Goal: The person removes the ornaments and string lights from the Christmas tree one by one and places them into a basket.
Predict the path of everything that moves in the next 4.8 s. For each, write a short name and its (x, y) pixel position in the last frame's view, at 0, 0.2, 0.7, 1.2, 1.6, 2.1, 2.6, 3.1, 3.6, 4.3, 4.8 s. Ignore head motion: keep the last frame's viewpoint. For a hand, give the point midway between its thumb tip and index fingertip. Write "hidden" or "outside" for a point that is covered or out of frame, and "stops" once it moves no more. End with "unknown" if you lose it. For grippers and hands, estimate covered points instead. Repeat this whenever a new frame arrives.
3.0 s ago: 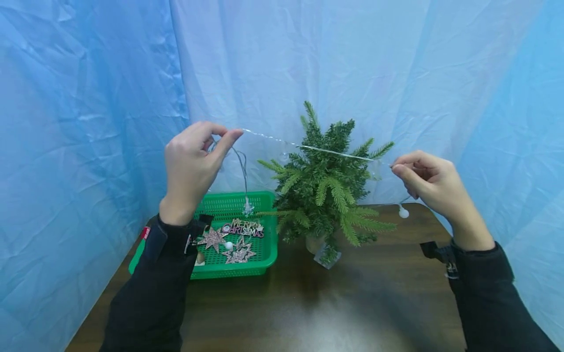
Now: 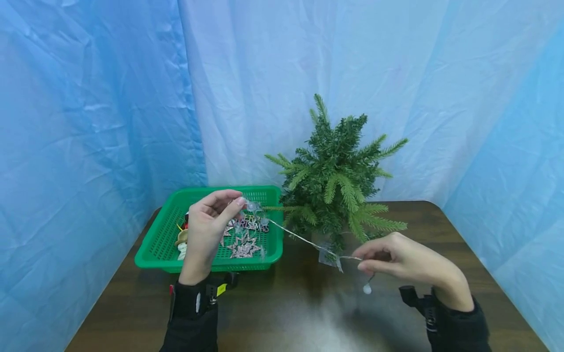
string lights with clear battery box: (300, 238) (298, 236) (291, 236) (291, 245) (295, 251) (310, 256) (314, 260) (311, 259) (302, 246) (293, 239) (291, 240)
left hand: (239, 198) (232, 195) (187, 185) (212, 193) (248, 213) (310, 242) (319, 249) (311, 241) (289, 226) (276, 221) (273, 221)
right hand: (353, 262) (352, 262) (356, 266) (355, 246) (349, 236) (337, 240) (332, 242) (331, 246) (339, 245) (335, 240) (330, 243)

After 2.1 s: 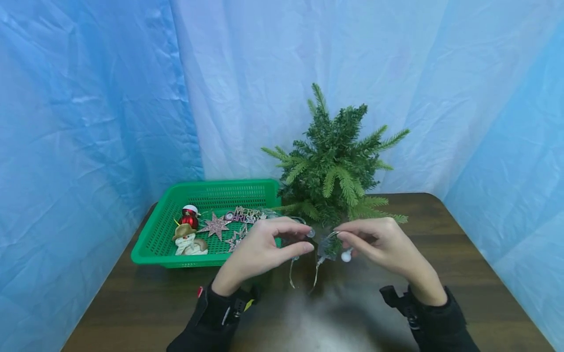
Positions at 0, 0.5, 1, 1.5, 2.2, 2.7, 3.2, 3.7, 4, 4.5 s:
string lights with clear battery box: (308, 252) (312, 256) (309, 255) (300, 242) (291, 234) (289, 235) (282, 237) (285, 239) (289, 249) (305, 266)
left hand: (308, 238) (318, 245) (310, 236) (287, 222) (273, 217) (270, 217) (266, 214) (271, 218) (278, 225) (294, 247)
right hand: (336, 235) (331, 237) (330, 242) (338, 240) (334, 235) (329, 238) stops

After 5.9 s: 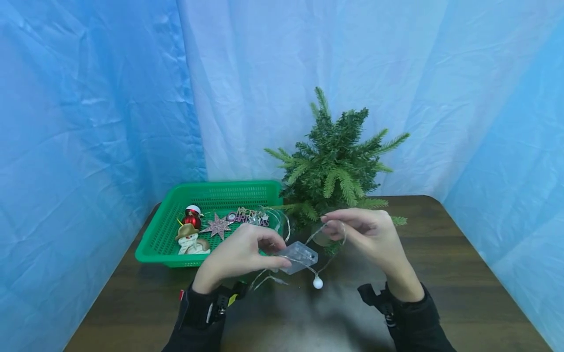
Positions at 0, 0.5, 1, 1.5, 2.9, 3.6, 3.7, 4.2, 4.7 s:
string lights with clear battery box: (298, 260) (270, 231) (244, 191) (226, 175) (221, 213) (220, 229) (220, 229) (224, 234) (227, 237)
left hand: (286, 257) (255, 225) (231, 182) (214, 165) (217, 205) (216, 222) (217, 223) (219, 228) (219, 230)
right hand: (327, 221) (312, 226) (281, 248) (250, 258) stops

